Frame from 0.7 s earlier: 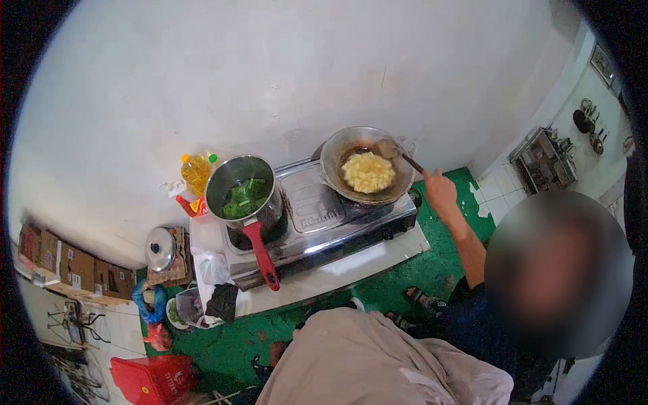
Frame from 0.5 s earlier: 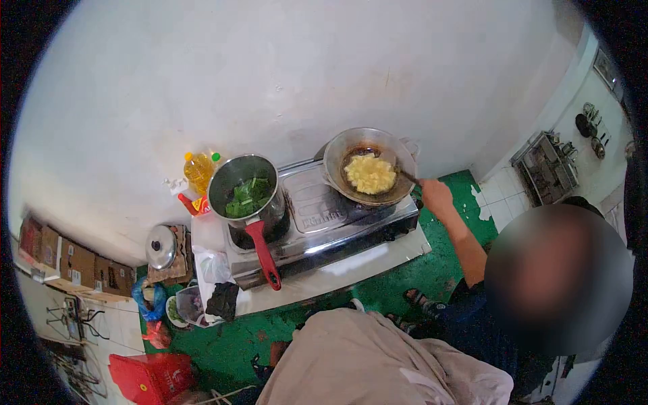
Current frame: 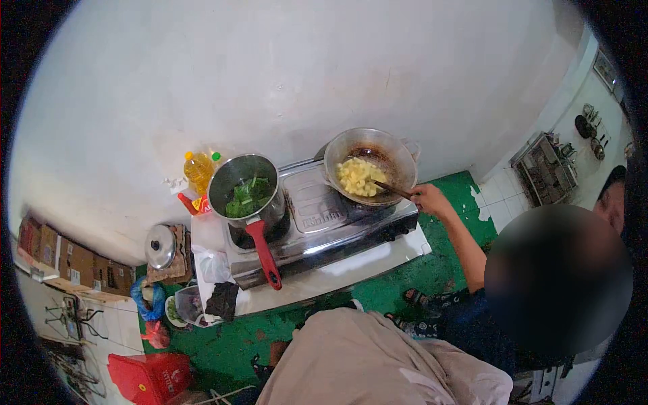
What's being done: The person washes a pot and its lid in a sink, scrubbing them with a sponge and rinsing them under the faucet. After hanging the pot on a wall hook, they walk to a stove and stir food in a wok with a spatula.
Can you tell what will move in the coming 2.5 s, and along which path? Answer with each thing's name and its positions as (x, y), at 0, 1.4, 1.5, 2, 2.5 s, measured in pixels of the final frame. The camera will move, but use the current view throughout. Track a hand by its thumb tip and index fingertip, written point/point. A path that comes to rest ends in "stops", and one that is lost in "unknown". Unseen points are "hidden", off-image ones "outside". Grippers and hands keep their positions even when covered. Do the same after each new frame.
metal spatula with dark handle: (384, 185) (382, 169) (380, 177) (416, 162) (388, 181)
right hand: (414, 200)/(410, 193) (409, 195)/(407, 183) (408, 204)/(406, 192) (441, 179)/(441, 177) (414, 182)/(412, 183)

